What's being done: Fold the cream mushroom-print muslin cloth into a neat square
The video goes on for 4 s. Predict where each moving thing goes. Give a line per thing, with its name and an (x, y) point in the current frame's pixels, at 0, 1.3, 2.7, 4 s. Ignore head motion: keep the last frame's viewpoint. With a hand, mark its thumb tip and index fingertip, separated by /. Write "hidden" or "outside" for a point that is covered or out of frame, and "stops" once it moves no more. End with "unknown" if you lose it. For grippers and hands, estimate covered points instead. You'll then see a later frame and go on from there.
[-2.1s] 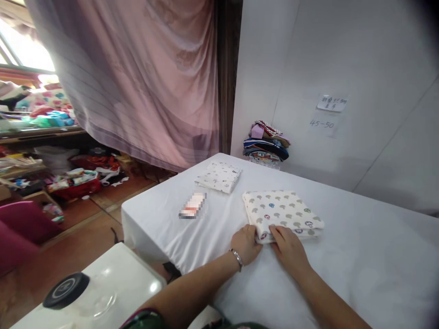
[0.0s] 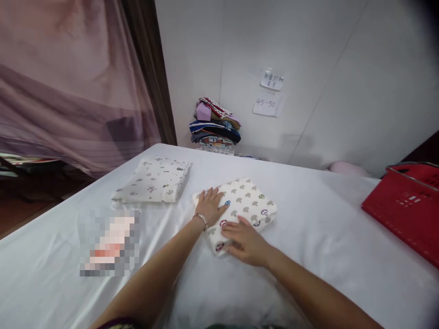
cream mushroom-print muslin cloth: (237, 207) (225, 203) (229, 203) (228, 203)
left hand: (228, 205)/(225, 194) (204, 184)/(196, 174) (257, 219)/(254, 211) (255, 221)/(253, 217)
right hand: (227, 245)/(220, 229) (264, 213)/(260, 212) (264, 211)/(262, 218) (264, 216)/(266, 221)

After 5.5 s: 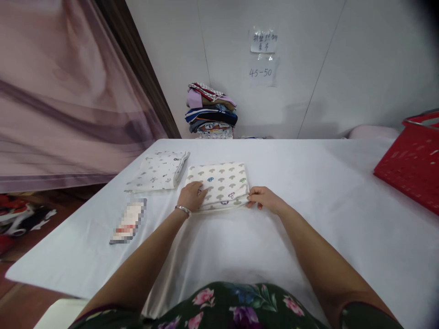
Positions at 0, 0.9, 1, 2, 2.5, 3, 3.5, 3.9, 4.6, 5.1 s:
left hand: (206, 189)/(204, 185) (236, 201)/(235, 192) (240, 202)/(239, 193) (227, 185)/(225, 192) (227, 186)/(225, 194) (236, 197)/(236, 197) (241, 200)/(241, 195) (236, 200)/(234, 194) (243, 205)/(243, 193) (245, 200)/(246, 191)
right hand: (248, 198)/(252, 199) (248, 200)/(253, 198) (248, 200)/(252, 198) (251, 188)/(251, 190) (244, 184)/(246, 186) (247, 185)/(248, 187) (249, 194)/(252, 197) (253, 197)/(257, 200) (251, 198)/(255, 201) (249, 199)/(254, 202)

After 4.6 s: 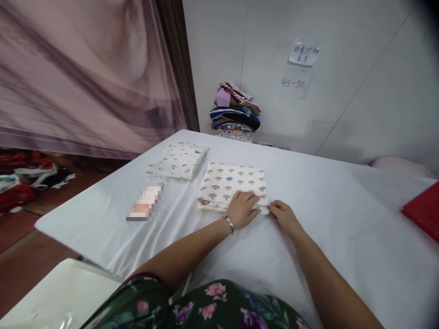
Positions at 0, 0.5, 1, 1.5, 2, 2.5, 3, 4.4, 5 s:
left hand: (260, 211)/(262, 199) (263, 207)/(265, 198) (263, 201)/(263, 200) (262, 203)/(264, 202) (260, 213)/(266, 207) (219, 205)/(222, 195) (227, 203)/(230, 197) (256, 214)/(263, 201) (239, 218)/(245, 210)
right hand: (269, 206)/(271, 210) (268, 208)/(271, 211) (267, 208)/(269, 207) (267, 207)/(269, 196) (268, 204)/(269, 197) (268, 197)/(269, 189) (266, 207)/(267, 199) (272, 202)/(268, 198) (245, 198)/(248, 188)

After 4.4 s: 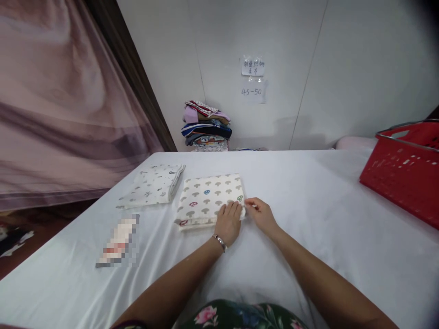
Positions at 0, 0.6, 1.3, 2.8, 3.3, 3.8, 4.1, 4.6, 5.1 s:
cream mushroom-print muslin cloth: (211, 198) (210, 201) (209, 202) (215, 203) (215, 203) (215, 203) (218, 202) (237, 202) (233, 204)
left hand: (238, 220)/(243, 206) (219, 230)/(225, 220) (177, 224)/(185, 222) (197, 214)/(198, 203) (185, 204)/(183, 201) (189, 200)/(189, 206) (192, 201)/(192, 205) (217, 212)/(215, 211) (212, 211)/(211, 213)
right hand: (248, 205)/(244, 203) (225, 208)/(228, 197) (226, 219)/(220, 212) (221, 189)/(226, 181) (232, 192)/(239, 182) (237, 203)/(248, 189) (240, 199)/(249, 187) (265, 194)/(268, 187) (222, 240)/(214, 219)

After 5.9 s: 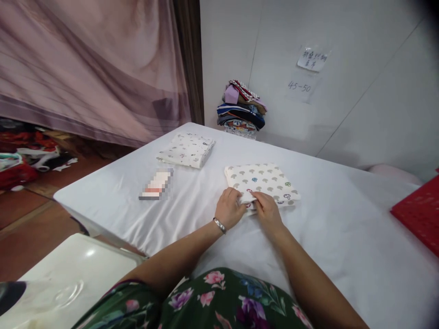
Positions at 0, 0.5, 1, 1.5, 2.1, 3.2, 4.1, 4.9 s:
left hand: (243, 204)/(242, 198) (242, 204)/(243, 203) (240, 198)/(239, 195) (227, 172)/(230, 168) (226, 172)/(230, 168) (255, 197)/(258, 186) (257, 203)/(260, 198) (258, 202)/(258, 201)
right hand: (259, 201)/(251, 194) (254, 211)/(248, 199) (246, 218)/(240, 213) (246, 219)/(241, 218) (245, 218)/(241, 216) (243, 223)/(237, 215) (288, 200)/(278, 195) (292, 200)/(281, 193)

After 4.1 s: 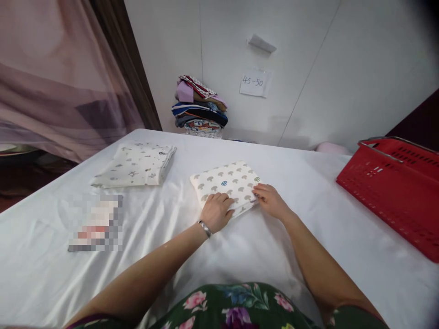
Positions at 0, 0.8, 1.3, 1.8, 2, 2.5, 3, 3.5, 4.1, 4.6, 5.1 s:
left hand: (232, 210)/(234, 203) (233, 209)/(233, 207) (236, 206)/(235, 203) (234, 202)/(233, 204) (236, 206)/(235, 204) (228, 204)/(231, 202) (232, 203)/(235, 200) (233, 202)/(235, 199) (238, 210)/(236, 207) (239, 215)/(239, 199) (236, 220)/(236, 203)
right hand: (261, 197)/(251, 194) (265, 196)/(254, 192) (268, 200)/(264, 186) (268, 194)/(266, 187) (272, 192)/(271, 185) (265, 197)/(257, 190) (266, 195)/(257, 190) (256, 197)/(249, 188) (265, 199)/(255, 193) (265, 197)/(255, 190) (240, 192)/(240, 182)

